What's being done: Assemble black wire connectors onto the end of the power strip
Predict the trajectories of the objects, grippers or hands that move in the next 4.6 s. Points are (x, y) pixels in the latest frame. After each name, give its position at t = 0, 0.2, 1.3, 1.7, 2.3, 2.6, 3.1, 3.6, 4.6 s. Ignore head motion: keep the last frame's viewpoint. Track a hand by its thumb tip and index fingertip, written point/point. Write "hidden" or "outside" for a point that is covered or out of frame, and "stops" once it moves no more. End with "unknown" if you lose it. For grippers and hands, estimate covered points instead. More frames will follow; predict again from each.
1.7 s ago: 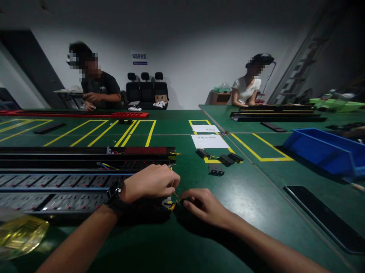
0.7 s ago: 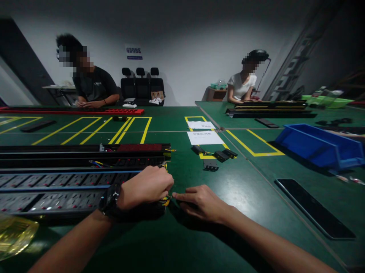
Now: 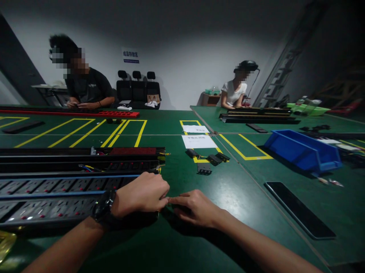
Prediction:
left hand: (166, 199)/(159, 202) (163, 199)/(158, 204) (156, 166)/(150, 171) stops
right hand: (177, 213)/(165, 202) (177, 213)/(164, 202) (184, 178)/(180, 179) (184, 178)/(180, 180) (184, 179)/(180, 181) (183, 180)/(180, 182) (183, 181)/(180, 183) stops

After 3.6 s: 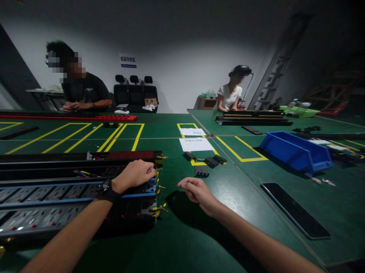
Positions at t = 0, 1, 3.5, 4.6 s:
black wire connector: (219, 159) (219, 159) (223, 163) (210, 161)
right hand: (180, 185)/(178, 188) (178, 186)/(177, 189) (226, 164)/(227, 164) (215, 159)/(212, 155)

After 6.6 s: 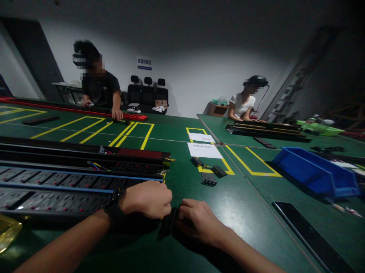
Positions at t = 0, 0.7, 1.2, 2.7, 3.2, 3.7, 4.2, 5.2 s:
left hand: (168, 206)/(161, 212) (166, 206)/(160, 212) (163, 210)/(160, 214) (175, 197)/(162, 202) (165, 164)/(156, 172) (164, 167)/(156, 174) stops
right hand: (180, 224)/(183, 224) (179, 247)/(174, 234) (175, 260)/(172, 233) (173, 248)/(170, 233) (186, 204)/(181, 197) stops

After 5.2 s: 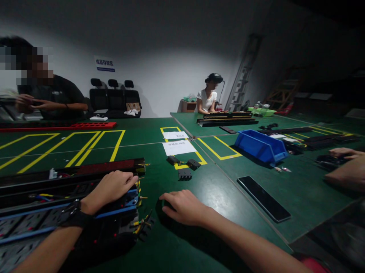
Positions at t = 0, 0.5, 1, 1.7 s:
right hand: (165, 209)/(160, 201) (165, 208)/(160, 201) (166, 205)/(164, 199) (169, 197)/(174, 176)

